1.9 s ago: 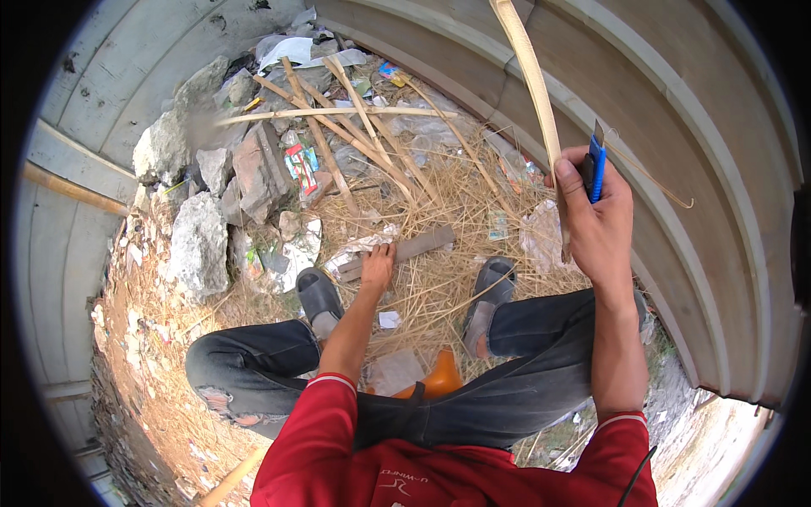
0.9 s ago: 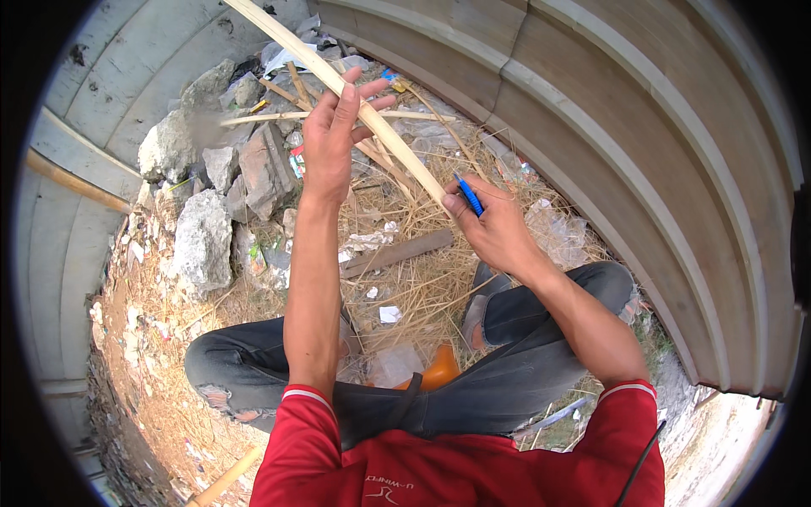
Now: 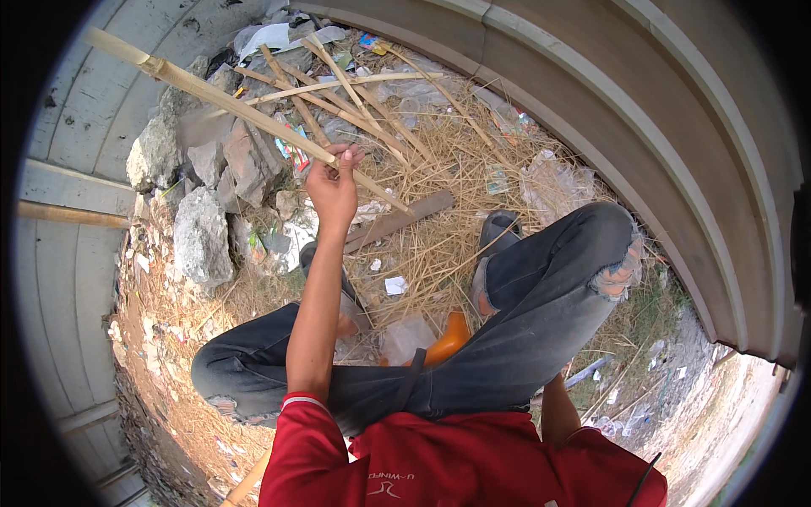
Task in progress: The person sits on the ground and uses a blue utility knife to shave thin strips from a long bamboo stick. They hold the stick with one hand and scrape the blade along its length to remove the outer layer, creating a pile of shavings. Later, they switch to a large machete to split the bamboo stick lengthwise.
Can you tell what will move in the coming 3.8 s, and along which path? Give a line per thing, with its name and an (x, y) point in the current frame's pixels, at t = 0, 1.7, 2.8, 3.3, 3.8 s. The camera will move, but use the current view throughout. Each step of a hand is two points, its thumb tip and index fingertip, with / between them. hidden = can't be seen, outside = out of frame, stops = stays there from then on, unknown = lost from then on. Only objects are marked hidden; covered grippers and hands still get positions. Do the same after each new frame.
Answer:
long bamboo strip: (285, 133) (295, 121) (340, 122) (546, 69) (554, 58)
large machete: hidden (592, 128) (442, 176) (572, 59) (552, 48)
left hand: (347, 152)/(346, 147) (310, 135)/(325, 137) (355, 126)/(362, 135) (465, 309)/(440, 316) (474, 349)/(465, 347)
right hand: (565, 335)/(561, 337) (531, 194)/(537, 187) (408, 223)/(423, 218) (526, 89)/(546, 80) (528, 109)/(538, 105)

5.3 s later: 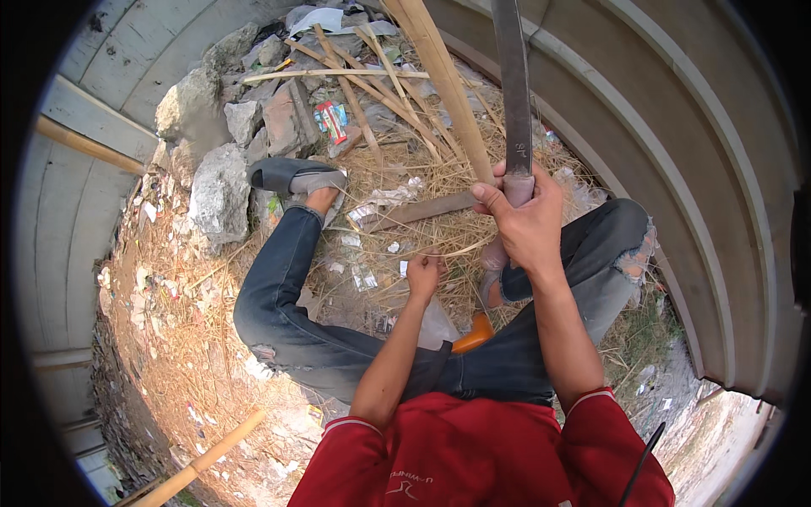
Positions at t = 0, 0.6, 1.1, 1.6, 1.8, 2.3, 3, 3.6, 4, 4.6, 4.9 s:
long bamboo strip: (454, 101) (299, 196) (325, 162) (279, 148) (289, 137) (308, 146) (339, 120) (319, 125) (307, 129) (325, 119) (317, 122)
large machete: (517, 120) (419, 173) (457, 212) (475, 222) (463, 221) (451, 220) (438, 236) (439, 231) (435, 240) (436, 239) (431, 218)
left hand: (437, 250)/(438, 246) (310, 217)/(319, 178) (305, 155)/(334, 153) (222, 142)/(266, 129) (252, 131)/(293, 123) (290, 142)/(321, 140) (334, 104)/(343, 114) (302, 118)/(325, 120) (287, 119)/(327, 123) (322, 110)/(344, 120) (315, 117)/(339, 127)
right hand: (476, 186)/(493, 175) (415, 248)/(424, 236) (453, 256)/(460, 257) (462, 247)/(464, 251) (457, 249)/(462, 253) (452, 253)/(456, 256) (440, 265)/(446, 267) (435, 258)/(444, 261) (442, 273)/(452, 275) (441, 274)/(450, 274) (440, 268)/(449, 268)

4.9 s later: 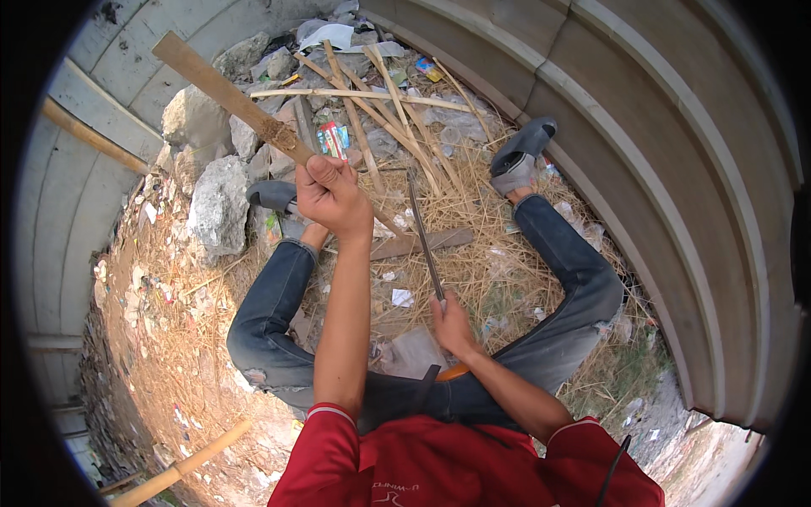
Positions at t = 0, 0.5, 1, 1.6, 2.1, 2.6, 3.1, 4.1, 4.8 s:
long bamboo strip: (314, 161) (329, 149) (339, 146) (290, 180) (293, 175) (273, 212) (281, 184) (287, 183) (273, 199)
large machete: (426, 251) (429, 278) (439, 251) (461, 215) (432, 248) (430, 227) (428, 242) (425, 204) (428, 207)
left hand: (312, 158)/(335, 166) (343, 162)/(367, 183) (351, 146)/(366, 159) (321, 186)/(345, 200) (324, 182)/(342, 195) (306, 212)/(327, 222) (324, 184)/(342, 207) (346, 192)/(368, 211) (326, 195)/(345, 217)
right hand: (432, 301)/(441, 300) (431, 314)/(444, 307) (429, 310)/(439, 302) (449, 278)/(449, 275) (429, 303)/(438, 299) (425, 298)/(440, 285) (434, 302)/(440, 289) (422, 285)/(429, 270) (423, 278)/(432, 263)

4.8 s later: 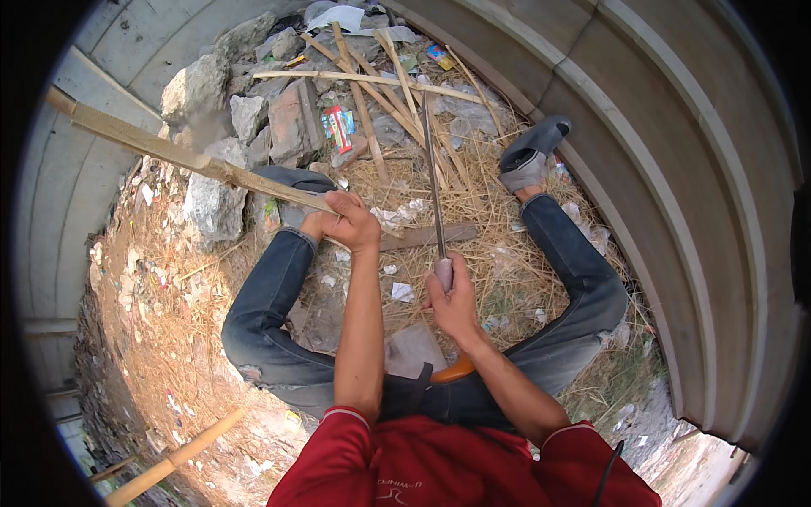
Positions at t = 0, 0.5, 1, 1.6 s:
long bamboo strip: (272, 189) (273, 180) (278, 173) (262, 234)
large machete: (436, 203) (424, 242) (419, 249) (407, 269)
left hand: (329, 186)/(349, 210) (367, 205)/(374, 218) (360, 207)/(375, 222) (314, 221)/(324, 215)
right hand: (427, 277)/(437, 261) (428, 301)/(437, 288) (425, 297)/(434, 294) (422, 317)/(434, 312)

